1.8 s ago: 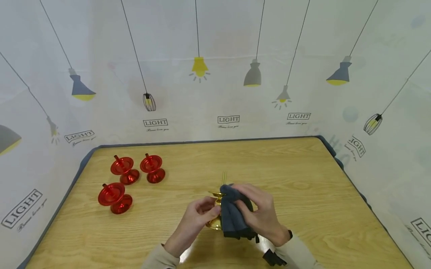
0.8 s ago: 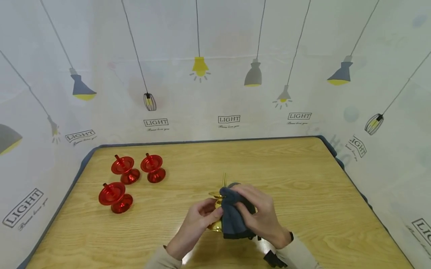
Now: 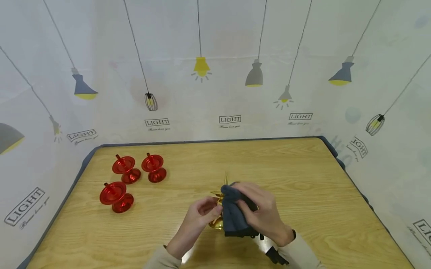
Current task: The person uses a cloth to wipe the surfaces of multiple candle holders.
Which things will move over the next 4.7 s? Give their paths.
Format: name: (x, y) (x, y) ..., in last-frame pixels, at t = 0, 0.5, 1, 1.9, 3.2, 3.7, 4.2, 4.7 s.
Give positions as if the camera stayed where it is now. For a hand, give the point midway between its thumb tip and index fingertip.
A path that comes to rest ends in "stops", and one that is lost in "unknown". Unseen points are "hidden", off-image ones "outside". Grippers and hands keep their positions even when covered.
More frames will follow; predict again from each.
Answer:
gold candle holder: (221, 207) (221, 207) (223, 207) (223, 207) (222, 208) (221, 208) (223, 209) (211, 196)
dark blue-gray cloth: (236, 212) (236, 213) (239, 213) (240, 215) (240, 215) (237, 216) (240, 217) (248, 213)
left hand: (223, 200) (224, 200) (222, 203) (224, 206) (223, 208) (227, 205) (220, 210) (215, 192)
right hand: (233, 189) (234, 189) (236, 188) (237, 190) (236, 190) (233, 193) (238, 192) (252, 188)

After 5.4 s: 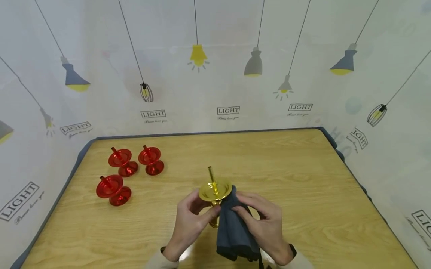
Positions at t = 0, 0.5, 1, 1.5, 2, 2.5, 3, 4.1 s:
dark blue-gray cloth: (235, 228) (235, 230) (228, 223) (232, 228) (224, 226) (221, 230) (219, 226) (224, 229)
left hand: (220, 194) (220, 194) (217, 191) (219, 194) (215, 192) (208, 194) stops
right hand: (235, 198) (232, 196) (231, 191) (234, 192) (228, 190) (222, 192) (226, 190) (225, 193)

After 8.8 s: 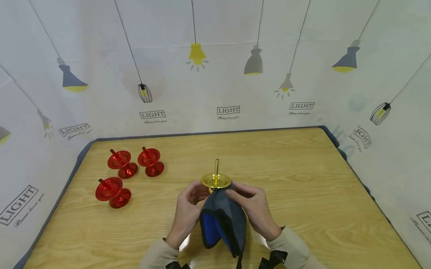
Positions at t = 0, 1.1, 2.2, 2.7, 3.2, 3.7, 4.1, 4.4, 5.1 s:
gold candle holder: (215, 186) (218, 190) (216, 196) (217, 193) (213, 197) (212, 193) (211, 194) (213, 191) (215, 192)
dark blue-gray cloth: (223, 220) (226, 224) (231, 231) (226, 227) (227, 229) (222, 225) (221, 227) (222, 225) (225, 225)
left hand: (213, 189) (216, 193) (217, 197) (217, 197) (212, 196) stops

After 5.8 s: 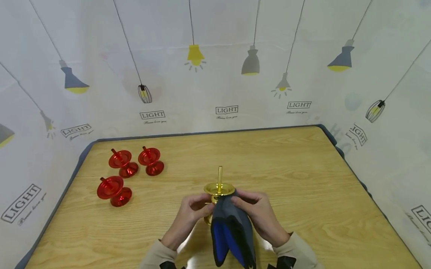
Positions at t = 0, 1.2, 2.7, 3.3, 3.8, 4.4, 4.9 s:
gold candle holder: (217, 195) (213, 188) (222, 193) (226, 159) stops
dark blue-gray cloth: (232, 228) (226, 221) (245, 218) (280, 230) (280, 232) (253, 230) (269, 233)
left hand: (217, 197) (215, 191) (224, 187) (225, 156) (228, 157) (163, 166) (158, 159)
right hand: (232, 190) (229, 185) (249, 187) (281, 199) (281, 205) (255, 203) (268, 207)

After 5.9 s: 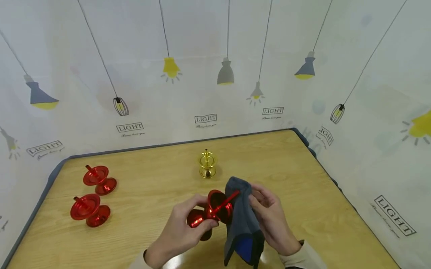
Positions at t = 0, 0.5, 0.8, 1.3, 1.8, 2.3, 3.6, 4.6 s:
dark blue-gray cloth: (242, 223) (236, 230) (237, 230) (232, 225) (238, 230) (232, 235) (220, 238) (220, 236)
red candle holder: (213, 211) (213, 215) (213, 215) (207, 214) (212, 221) (214, 222) (204, 221) (204, 222)
left hand: (218, 209) (220, 215) (218, 215) (213, 213) (218, 220) (218, 221) (211, 222) (209, 214)
right hand: (243, 188) (236, 199) (234, 202) (237, 200) (232, 203) (229, 206) (225, 212) (224, 208)

